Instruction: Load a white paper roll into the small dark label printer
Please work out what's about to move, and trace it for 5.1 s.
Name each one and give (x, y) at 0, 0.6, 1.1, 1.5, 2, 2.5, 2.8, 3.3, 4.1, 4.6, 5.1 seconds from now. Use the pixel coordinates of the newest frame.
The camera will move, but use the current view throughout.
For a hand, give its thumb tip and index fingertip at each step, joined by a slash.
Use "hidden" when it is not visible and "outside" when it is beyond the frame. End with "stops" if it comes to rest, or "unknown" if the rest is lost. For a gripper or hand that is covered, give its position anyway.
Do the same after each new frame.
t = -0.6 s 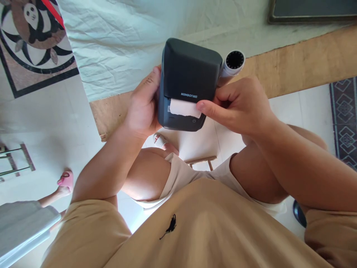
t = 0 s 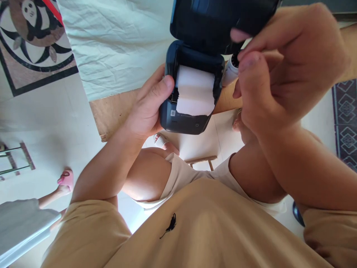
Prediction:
white paper roll with narrow core: (196, 84) (194, 92) (251, 68) (324, 36) (279, 52) (263, 56) (260, 59) (257, 61) (257, 61) (257, 61) hidden
left hand: (169, 71)/(191, 67) (170, 75)/(192, 74) (165, 68)/(184, 72) (169, 69)/(188, 68) (168, 68)/(189, 68) (165, 68)/(192, 67) (172, 72)/(195, 68) (165, 70)/(188, 71) (170, 73)/(192, 68) (172, 73)/(195, 66) (173, 72)/(193, 71)
right hand: (258, 52)/(235, 70) (196, 102)/(203, 86) unknown

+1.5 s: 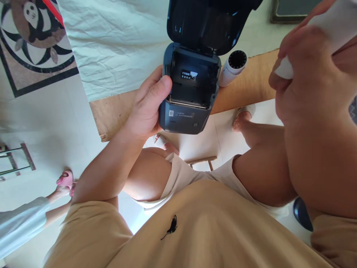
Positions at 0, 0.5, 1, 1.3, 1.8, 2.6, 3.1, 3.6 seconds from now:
white paper roll with narrow core: (324, 36) (279, 52) (262, 56) (259, 59) (256, 61) (256, 61) (256, 61) hidden
white paper roll with wide black core: (233, 68) (233, 68) (233, 68) (233, 68) (234, 67) (236, 68) (301, 69) (252, 90)
right hand: (293, 43)/(286, 34) (250, 63)/(267, 45) (248, 74)/(251, 42) (253, 83)/(248, 44) (232, 80)/(236, 52) (232, 80)/(242, 61) unknown

